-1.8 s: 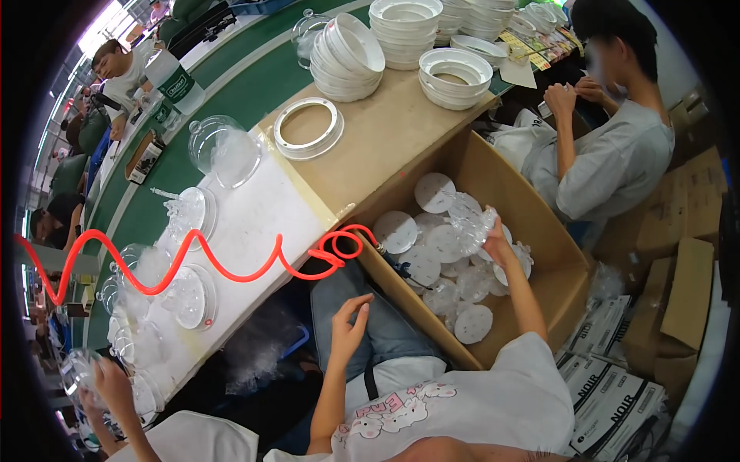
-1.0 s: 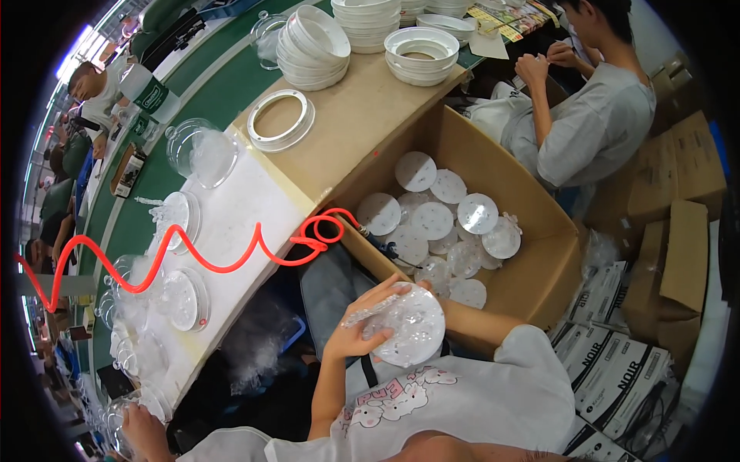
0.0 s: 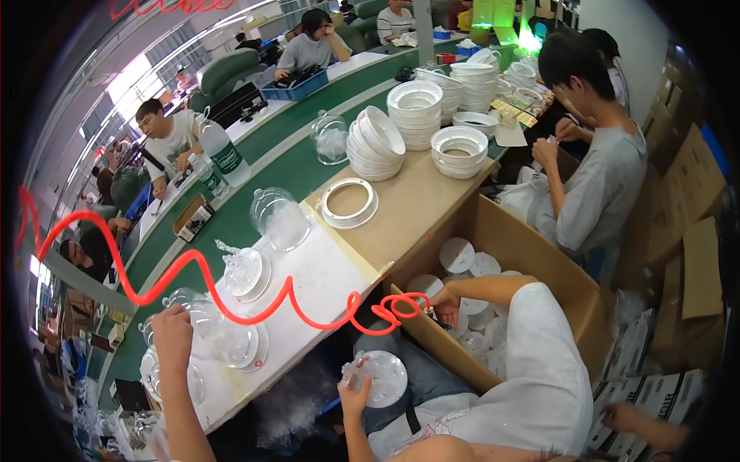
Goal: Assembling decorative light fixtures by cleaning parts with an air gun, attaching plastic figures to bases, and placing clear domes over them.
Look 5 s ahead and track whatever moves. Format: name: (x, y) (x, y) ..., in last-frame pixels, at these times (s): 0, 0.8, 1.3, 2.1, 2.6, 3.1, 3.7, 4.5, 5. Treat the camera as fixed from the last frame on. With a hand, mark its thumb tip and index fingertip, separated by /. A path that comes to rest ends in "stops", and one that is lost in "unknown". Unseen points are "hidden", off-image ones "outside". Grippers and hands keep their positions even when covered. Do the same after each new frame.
clear plastic figure on white disc: (375, 377) (406, 283) (446, 267) (434, 268) (436, 268) (428, 272) (423, 271) (431, 269) (432, 272)
blue air gun with red coiled hose: (435, 313) (477, 311) (462, 330) (563, 238) (581, 235) (573, 229) (535, 262) (449, 335) (456, 334)
left hand: (279, 355)/(271, 344) (396, 270)/(394, 264) (426, 256)/(426, 250) (427, 252)/(428, 248) (433, 253)/(433, 249) (421, 252)/(421, 251) (416, 253)/(416, 252) (420, 254)/(417, 250) (425, 258)/(424, 253)
right hand: (417, 323)/(427, 336) (465, 331)/(468, 321) (447, 356)/(451, 347) (541, 261)/(557, 243) (570, 243)/(576, 239) (561, 236)/(567, 232) (515, 277)/(520, 267) (445, 363)/(448, 340) (458, 358)/(460, 338)

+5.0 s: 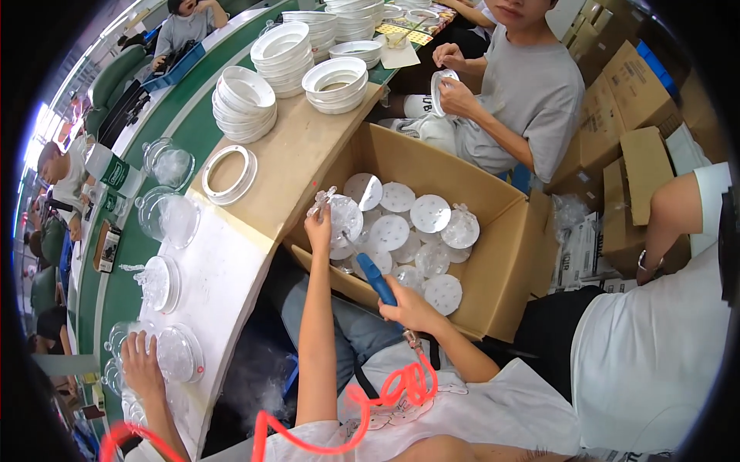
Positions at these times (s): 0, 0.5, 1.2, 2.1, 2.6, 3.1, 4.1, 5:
blue air gun with red coiled hose: (376, 280) (393, 271) (376, 280) (390, 276) (374, 287) (388, 274) (373, 294) (393, 282)
right hand: (383, 306)/(382, 283) (397, 293)/(396, 271) (386, 306)/(380, 283) (396, 303)/(392, 282) (386, 313)/(379, 288) (393, 301)/(391, 275) (385, 318)/(379, 289) (402, 309)/(399, 283)

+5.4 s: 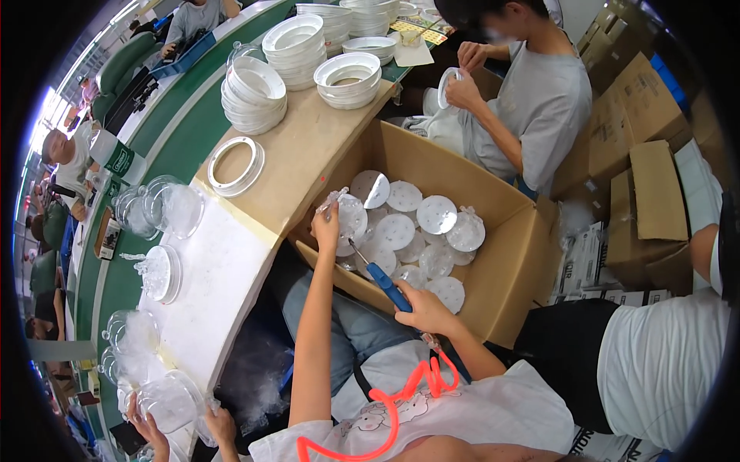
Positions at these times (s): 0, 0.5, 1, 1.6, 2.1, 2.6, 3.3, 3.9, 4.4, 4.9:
clear plastic figure on white disc: (346, 218) (347, 217) (348, 217) (348, 219) (355, 225) (360, 220) (358, 221) (353, 218) (352, 221) (334, 205)
blue air gun with red coiled hose: (388, 288) (387, 287) (401, 291) (389, 289) (406, 273) (400, 273) (398, 269) (386, 286) (411, 279) (396, 285)
left hand: (336, 202)/(331, 200) (334, 202)/(331, 203) (332, 201)/(330, 204) (333, 202)/(329, 205) (350, 208)/(343, 210) (354, 208)/(351, 205) (348, 205)/(343, 203) (342, 202)/(337, 204) (343, 203)/(338, 204) (328, 196)/(325, 181)
right hand: (398, 318)/(393, 288) (399, 316)/(392, 287) (409, 317)/(405, 288) (403, 315)/(397, 291) (414, 298)/(409, 278) (407, 302)/(403, 277) (405, 298)/(402, 268) (399, 312)/(394, 282) (416, 301)/(418, 280) (384, 272)/(390, 259)

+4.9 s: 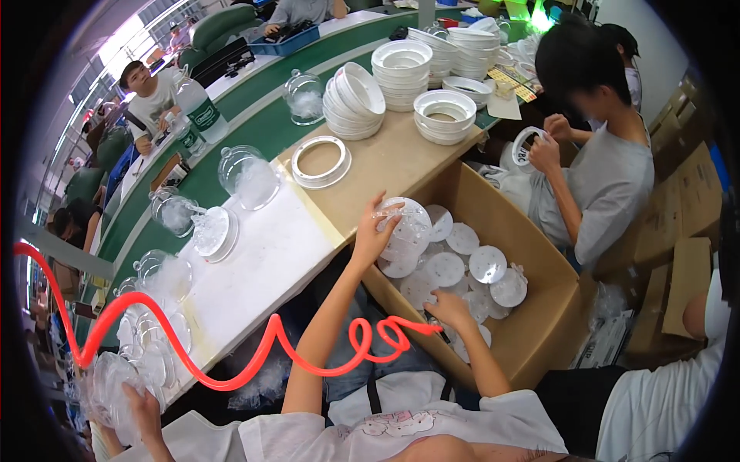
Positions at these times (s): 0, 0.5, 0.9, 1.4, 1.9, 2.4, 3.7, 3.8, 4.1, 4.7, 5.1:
clear plastic figure on white disc: (402, 228) (363, 208) (357, 202) (400, 171) (351, 163) (326, 172) (302, 206) (301, 206) (300, 208) (305, 196) (301, 205)
blue air gun with red coiled hose: (432, 318) (407, 293) stops
white plastic ring base: (320, 162) (320, 162) (320, 162) (329, 181) (313, 196) (307, 210) (312, 210) (311, 211) (311, 209) (309, 213) (311, 215)
left hand: (400, 218)/(401, 204) (366, 194)/(360, 187) (360, 189)/(352, 172) (315, 212)/(321, 200) (304, 228)/(307, 216) (307, 242)/(303, 226) (318, 236)/(281, 203) stops
right hand: (426, 302)/(433, 292) (382, 213)/(383, 181) (367, 183)/(361, 167) (427, 139)/(423, 130) (358, 127)/(371, 131) (316, 134)/(336, 141) (291, 186)/(317, 182) (291, 187)/(317, 183) (312, 201)/(315, 185) (318, 187)/(316, 175) (318, 188)/(314, 182)

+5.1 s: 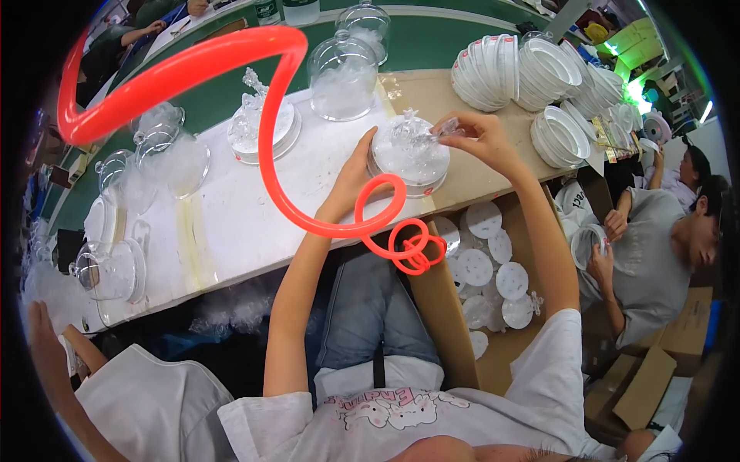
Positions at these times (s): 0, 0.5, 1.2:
clear plastic figure on white disc: (410, 147) (428, 141) (414, 151)
right hand: (444, 140)/(439, 131) (470, 121)/(463, 112) (441, 147)/(438, 134)

